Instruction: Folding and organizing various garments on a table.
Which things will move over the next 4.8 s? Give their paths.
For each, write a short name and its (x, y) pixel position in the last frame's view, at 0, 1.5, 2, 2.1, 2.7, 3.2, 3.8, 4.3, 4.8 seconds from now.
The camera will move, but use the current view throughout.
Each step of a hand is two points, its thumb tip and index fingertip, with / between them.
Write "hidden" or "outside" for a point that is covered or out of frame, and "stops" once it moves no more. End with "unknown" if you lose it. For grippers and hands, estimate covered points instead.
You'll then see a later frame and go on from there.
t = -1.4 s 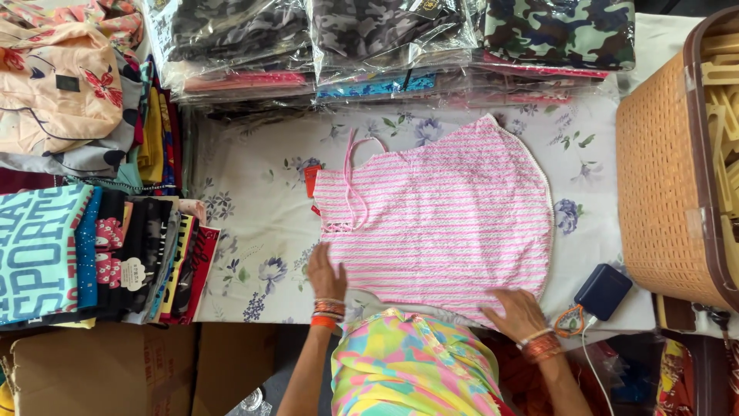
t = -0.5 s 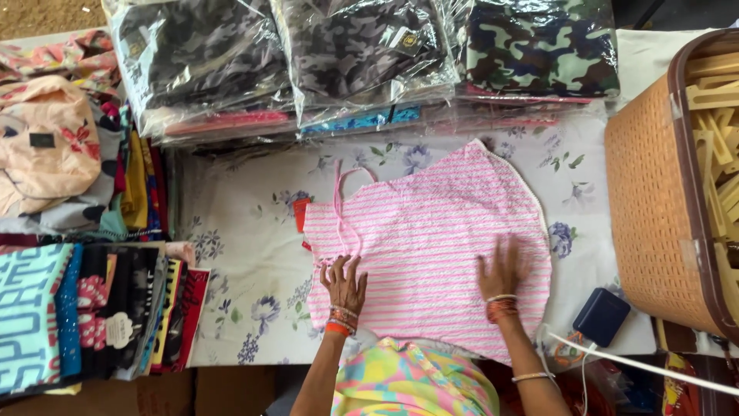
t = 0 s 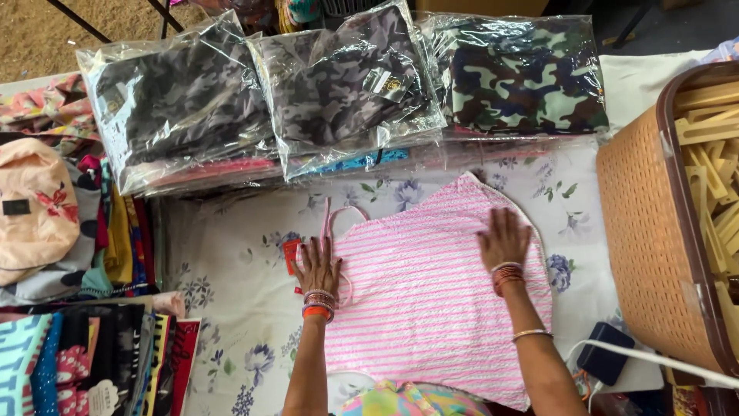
pink and white striped dress: (430, 291) (428, 285) (426, 290) (427, 291) (427, 290) (425, 283) (419, 280) (426, 280) (428, 277)
left hand: (339, 258)/(325, 236) (322, 362)/(307, 339) (314, 371)/(315, 357) (312, 368)/(314, 356) (314, 353)/(312, 349) (313, 342)/(310, 337) (312, 337)/(307, 332) (365, 346)/(359, 319) (354, 350)/(345, 323)
right hand: (477, 231)/(493, 207) (451, 373)/(452, 328) (468, 388)/(461, 362) (469, 389)/(460, 364) (482, 381)/(471, 366) (501, 328)/(499, 315) (526, 306)/(526, 300) (457, 337)/(467, 305) (512, 323)/(527, 301)

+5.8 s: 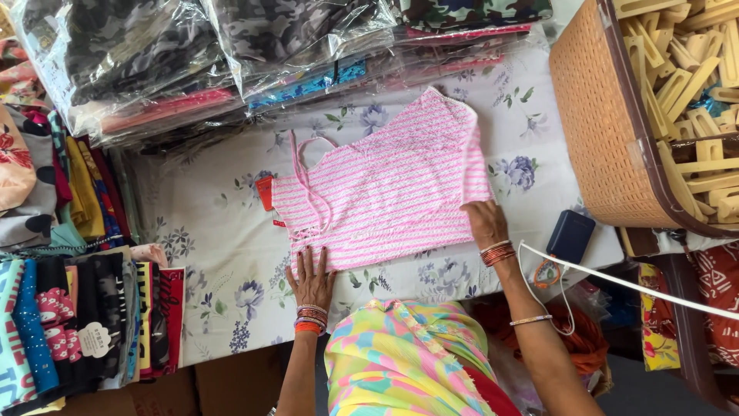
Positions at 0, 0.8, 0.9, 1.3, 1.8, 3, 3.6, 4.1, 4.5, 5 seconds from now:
pink and white striped dress: (390, 194) (392, 191) (398, 191) (403, 195) (399, 192) (401, 210) (391, 213) (388, 213) stops
left hand: (335, 270)/(324, 247) (337, 267)/(323, 247) (342, 263)/(327, 244) (344, 252)/(345, 231) (330, 257)/(330, 244) (312, 298)/(324, 294) (316, 295)/(323, 294) (314, 295)/(324, 293) (327, 304)/(323, 293) (333, 302)/(324, 291)
right hand: (476, 209)/(468, 203) (505, 202)/(518, 193) (523, 206)/(541, 197) (484, 210)/(463, 185) (489, 244)/(485, 243) (513, 221)/(523, 219) (466, 233)/(453, 215) (462, 238)/(454, 219) (457, 195)/(463, 173) (432, 198)/(441, 171)

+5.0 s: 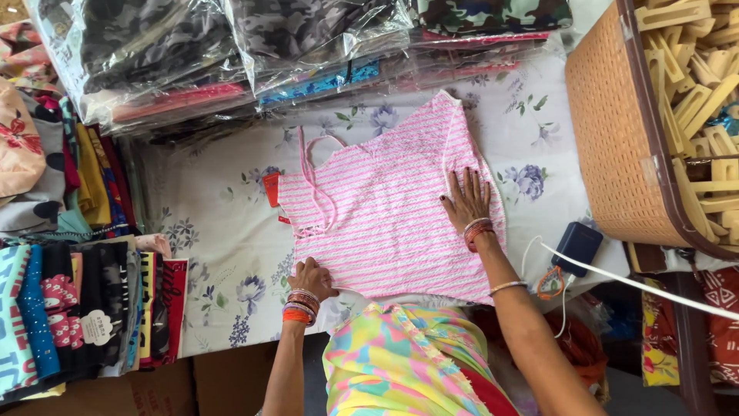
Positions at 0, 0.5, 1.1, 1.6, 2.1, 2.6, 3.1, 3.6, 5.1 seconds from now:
pink and white striped dress: (395, 215) (396, 207) (399, 204) (398, 206) (398, 195) (392, 193) (390, 191) (389, 190) (400, 221)
left hand: (336, 296)/(327, 284) (328, 280)/(323, 273) (326, 271)/(321, 266) (322, 278)/(325, 270) (320, 268)/(319, 265) (307, 250)/(301, 243) (303, 259)/(288, 249) (299, 264)/(294, 260) (298, 280)/(292, 274)
right hand: (442, 197)/(453, 170) (454, 299)/(452, 268) (487, 290)/(485, 279) (495, 278)/(488, 268) (504, 227)/(510, 219) (486, 200)/(494, 192) (485, 200)/(497, 180) (480, 225)/(511, 205) (492, 263)/(517, 239)

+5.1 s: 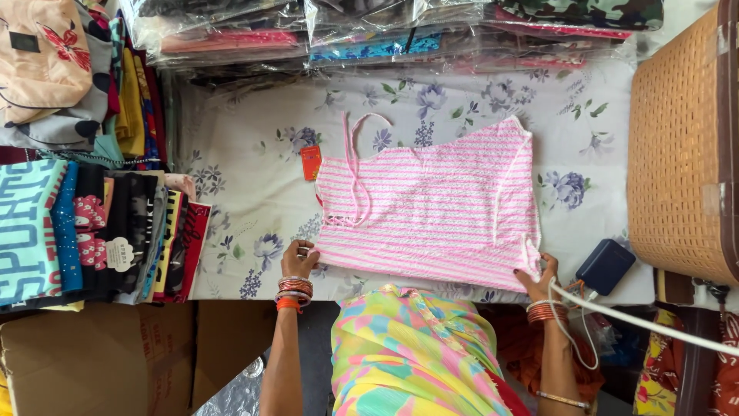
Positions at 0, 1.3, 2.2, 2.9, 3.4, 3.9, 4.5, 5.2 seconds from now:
pink and white striped dress: (428, 211) (433, 211) (433, 213) (430, 219) (432, 216) (431, 221) (428, 230) (426, 233)
left hand: (317, 252)/(312, 246) (353, 179)/(340, 166) (411, 223)/(411, 214) (345, 171)/(350, 152) (341, 167)/(344, 162) (339, 180)/(340, 180) (337, 191)/(336, 191) (329, 208)/(336, 197)
right hand: (514, 270)/(543, 251) (481, 198)/(487, 183) (518, 175)/(521, 161) (506, 146)/(498, 115) (514, 145)/(512, 135) (520, 176)/(528, 160) (518, 202)/(533, 189) (523, 243)/(519, 232)

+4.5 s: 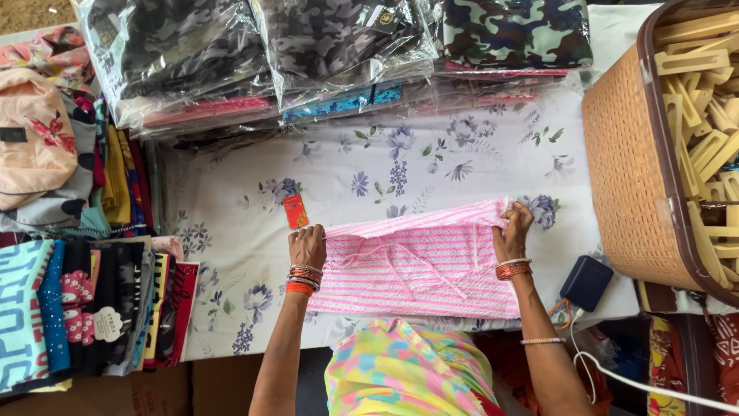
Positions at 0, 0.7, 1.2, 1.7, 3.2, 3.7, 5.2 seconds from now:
pink and white striped dress: (413, 262) (412, 266) (405, 274) (405, 270) (408, 264) (411, 263) (366, 250)
left hand: (321, 234)/(320, 234) (316, 251)/(322, 240) (329, 240)/(334, 231) (309, 235)/(292, 223) (385, 241)/(359, 214) (388, 238)/(378, 209) (386, 255)/(398, 238)
right hand: (495, 225)/(506, 212) (505, 264)/(500, 254) (474, 235)/(484, 210) (469, 235)/(488, 208) (473, 240)/(492, 216) (483, 253)/(524, 246) (372, 239)/(381, 204)

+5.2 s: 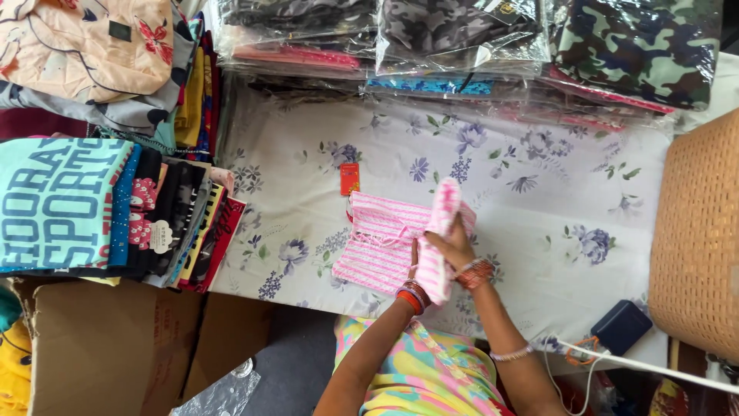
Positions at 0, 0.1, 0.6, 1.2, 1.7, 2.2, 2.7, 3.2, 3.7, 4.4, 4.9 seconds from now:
pink and white striped dress: (410, 244) (404, 239) (397, 240) (399, 236) (395, 234) (386, 237) (414, 243) (454, 251) (468, 253) (479, 262) (479, 262)
left hand: (425, 253)/(441, 240) (418, 244)/(434, 237) (403, 240)/(422, 235) (368, 284)/(376, 273) (325, 269)/(324, 258) (401, 286)/(403, 267) (440, 295)/(457, 279) (458, 287)/(470, 277) (448, 285)/(455, 254) (480, 259)/(481, 226) (462, 227)/(455, 199)
right hand: (426, 237)/(443, 205) (405, 230)/(422, 200) (372, 230)/(396, 204) (374, 222)/(390, 203) (355, 231)/(376, 205) (431, 215)/(453, 199) (458, 223)/(479, 205) (505, 247)/(520, 232) (506, 312)/(507, 302) (490, 263)/(505, 241) (500, 233)/(519, 211)

